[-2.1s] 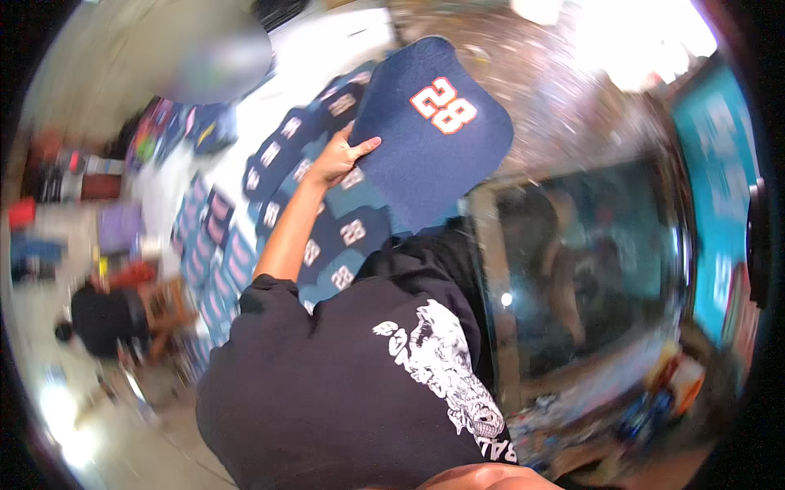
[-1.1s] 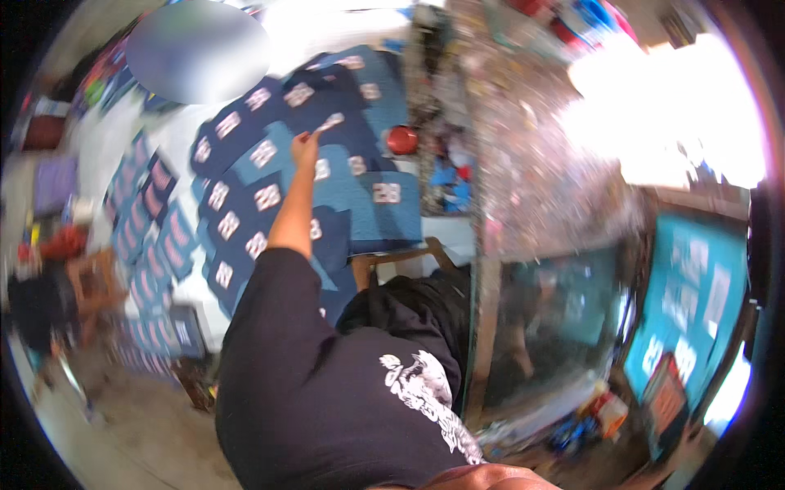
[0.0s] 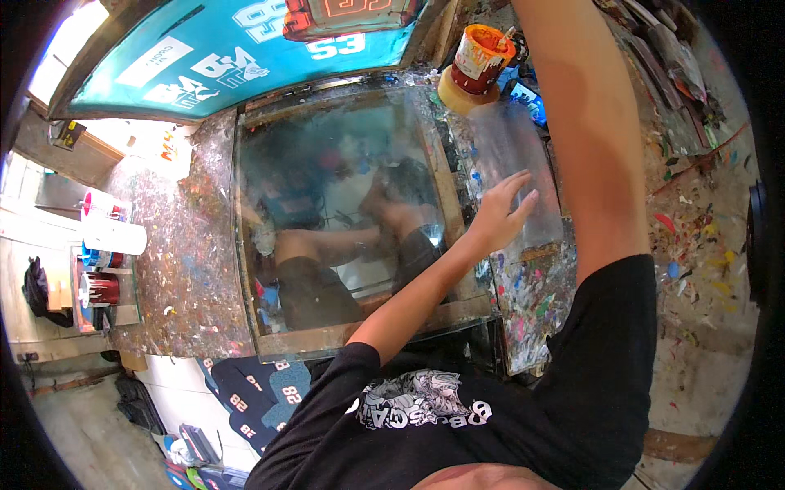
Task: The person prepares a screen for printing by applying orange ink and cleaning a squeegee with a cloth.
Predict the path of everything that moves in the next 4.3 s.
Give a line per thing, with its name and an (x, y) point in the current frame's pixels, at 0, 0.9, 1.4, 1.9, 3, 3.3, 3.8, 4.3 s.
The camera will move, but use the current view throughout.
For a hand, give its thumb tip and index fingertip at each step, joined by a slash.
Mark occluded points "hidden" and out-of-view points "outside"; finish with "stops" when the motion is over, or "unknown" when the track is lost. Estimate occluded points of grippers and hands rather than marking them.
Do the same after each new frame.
wood-framed teal printing screen: (251, 43) (324, 203) (319, 208) stops
wooden squeegee with orange blade: hidden (406, 268) (400, 273) (401, 270) (397, 244) (397, 268) (415, 270) (415, 267)
can of orange ink: (481, 59) (481, 59) (481, 59) (472, 61) (301, 250) (307, 250) (319, 255) (321, 266)
ink-covered spoon: (503, 42) (503, 42) (503, 42) hidden (296, 219) (303, 220) (318, 224) (329, 233)
left hand: (532, 201)/(524, 175) (327, 311)/(309, 296) (464, 97)/(436, 58) (487, 75)/(460, 40) (330, 272)/(270, 245) (335, 270)/(276, 243) (343, 276)/(285, 246) (343, 287)/(288, 256)
right hand: outside (405, 303)/(402, 277) (399, 310)/(400, 286) (401, 290)/(395, 267) (397, 248)/(410, 231) (411, 266)/(401, 252) (431, 276)/(424, 256) (427, 279)/(414, 265)

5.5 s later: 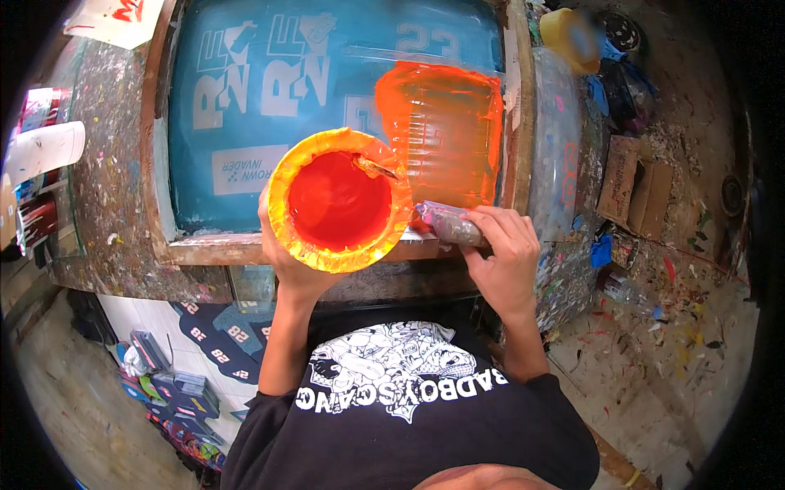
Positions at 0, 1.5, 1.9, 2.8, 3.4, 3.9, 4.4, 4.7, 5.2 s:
wooden squeegee with orange blade: (456, 225) (450, 184) (447, 178) (444, 173) (439, 171) (443, 167) (412, 106) (312, 132) (266, 144)
can of orange ink: (340, 201) (344, 191) (338, 188) (352, 199) (349, 196) (353, 199) (356, 216) stops
ink-covered spoon: (373, 167) (381, 165) (375, 164) (394, 181) (392, 178) (398, 181) (404, 220) (404, 220) (377, 227)
left hand: (368, 235)/(296, 179) (381, 212)/(310, 161) (381, 212)/(308, 160) (386, 222)/(312, 170) (384, 221)/(313, 170) (382, 235)/(312, 167) (120, 125)/(192, 16) outside outside/(241, 34)
right hand: (472, 240)/(469, 218) (425, 201)/(459, 169) (423, 197)/(457, 167) (421, 196)/(459, 167) (419, 194)/(456, 163) (423, 182)/(458, 165) (373, 22)/(379, 67) (285, 65)/(315, 21) (384, 205)/(384, 189)

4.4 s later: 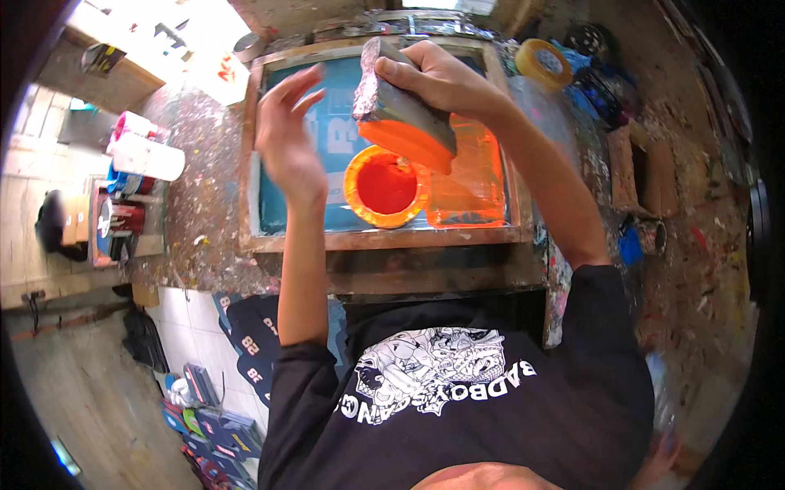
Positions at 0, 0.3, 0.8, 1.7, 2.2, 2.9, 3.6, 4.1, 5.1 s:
wooden squeegee with orange blade: (402, 113) (357, 129) (335, 133) (344, 127) (337, 134) (332, 139) (342, 134) (334, 127) (352, 120)
ink-covered spoon: (402, 164) (402, 164) (390, 167) (438, 166) (442, 186) (442, 195) (450, 139) (455, 142) (436, 132)
left hand: (272, 108)/(300, 75) (317, 41)/(349, 66) (307, 60)/(324, 84) (320, 65)/(329, 88) (311, 73)/(325, 93) (293, 81)/(305, 98) (313, 75)/(324, 94) (296, 70)/(311, 87) (304, 66)/(319, 86)
right hand: (371, 74)/(388, 102) (343, 97)/(354, 83) (402, 177)/(402, 168) (472, 201)/(479, 182) (450, 219)/(465, 206) (443, 225)/(454, 213) (461, 122)/(456, 120) (478, 115)/(467, 114) (461, 104)/(450, 105)

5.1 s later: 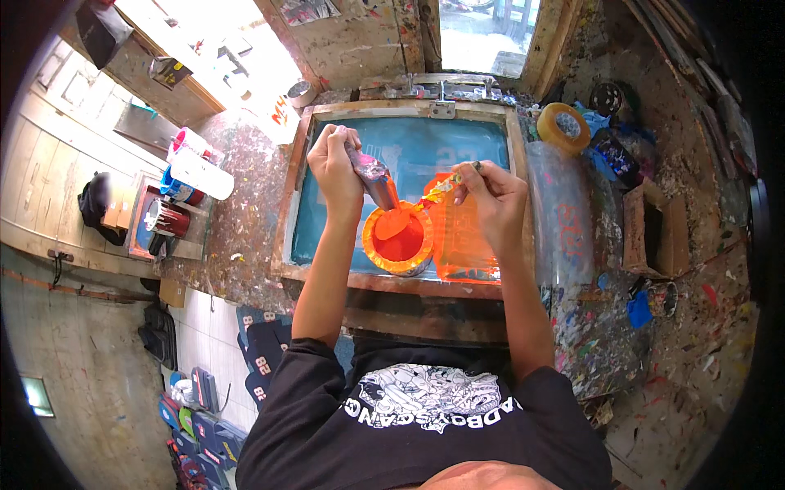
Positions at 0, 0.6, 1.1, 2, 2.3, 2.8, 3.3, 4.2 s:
wooden squeegee with orange blade: (374, 178) (370, 174) (358, 176) (362, 173) (368, 181) (361, 182) (347, 177) (372, 168)
ink-covered spoon: (435, 194) (438, 195) (445, 174) (422, 153) (421, 189) (421, 197) (412, 214) (421, 172)
left hand: (339, 129)/(350, 146) (332, 125)/(343, 142) (335, 124)/(340, 140) (352, 119)/(361, 138) (356, 120)/(363, 140) (350, 122)/(358, 140) (311, 129)/(325, 144) (337, 118)/(348, 139)
right hand: (464, 169)/(455, 170) (472, 165)/(460, 170) (486, 132)/(473, 135) (451, 105)/(444, 115) (432, 149)/(430, 157) (432, 161)/(436, 168) (422, 193)/(422, 190) (468, 131)/(458, 132)

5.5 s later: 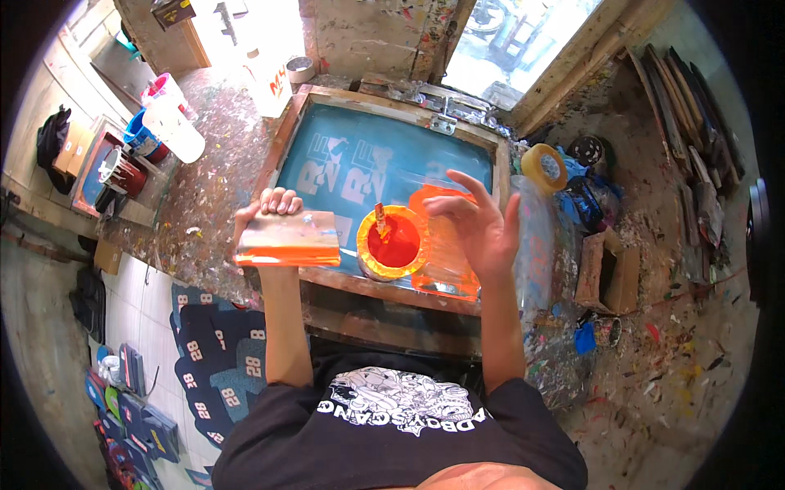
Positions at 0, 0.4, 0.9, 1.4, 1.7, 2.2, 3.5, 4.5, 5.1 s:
wooden squeegee with orange blade: (290, 238) (271, 264) (263, 247) (277, 229) (256, 244) (232, 283) (394, 249) (277, 243) (276, 249)
can of orange ink: (392, 243) (392, 243) (392, 243) (400, 245) (388, 221) (206, 152) (210, 168) stops
ink-covered spoon: (381, 222) (381, 222) (381, 222) (390, 221) (380, 199) (200, 142) hidden (197, 145) hidden
left hand: (251, 207)/(262, 212) (236, 259)/(257, 235) (236, 252)/(258, 227) (243, 244)/(262, 221) (232, 266)/(244, 225) (215, 295)/(230, 276) (326, 235)/(343, 231) (247, 249)/(259, 240) (239, 251)/(245, 253)
right hand: (519, 197)/(451, 174) (427, 129)/(432, 114) (412, 30)/(412, 8) (395, 286)/(415, 222) (370, 260)/(398, 196) (199, 191)/(223, 152) (569, 208)/(569, 206) (589, 222)/(597, 202) (583, 218)/(596, 199)

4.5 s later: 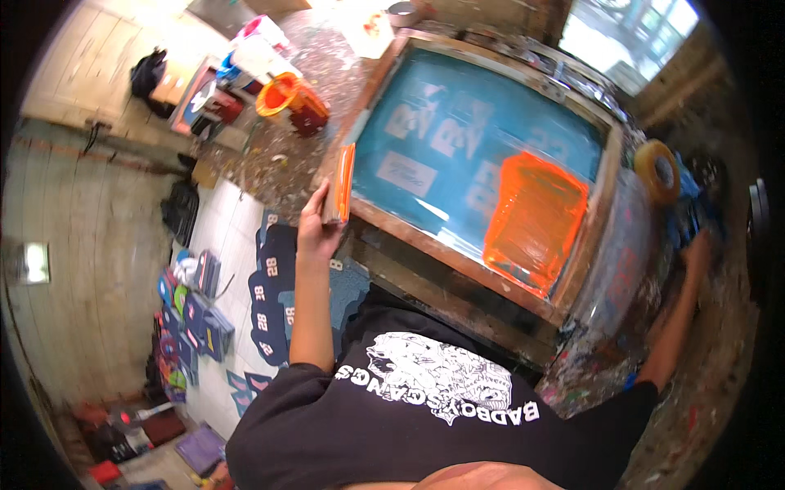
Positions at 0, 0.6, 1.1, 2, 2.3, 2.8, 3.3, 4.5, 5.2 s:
wooden squeegee with orange blade: (340, 184) (334, 189) (321, 187) (342, 177) stops
black smartphone: (695, 220) (695, 215) (711, 224) (718, 227) (721, 220) (692, 219) (687, 217) (694, 222) (694, 222)
blue cloth: (687, 181) (687, 181) (687, 181) (694, 186) (692, 178) (689, 180) (698, 181) (715, 166) (514, 236)
left hand: (321, 186)/(335, 179) (316, 186)/(324, 189) (308, 185)/(296, 196) (677, 214)/(685, 206) (689, 158)/(691, 147) (674, 176)/(675, 166) (683, 177)/(680, 169) (719, 137)/(722, 136) (329, 182)/(301, 183)
right hand: (692, 250)/(705, 229) (687, 243)/(704, 225) (698, 244)/(722, 232) (699, 246)/(727, 243) (696, 243)/(725, 240) (685, 250)/(705, 231) (682, 249)/(701, 233) (727, 158)/(718, 149) (533, 215)/(524, 208)

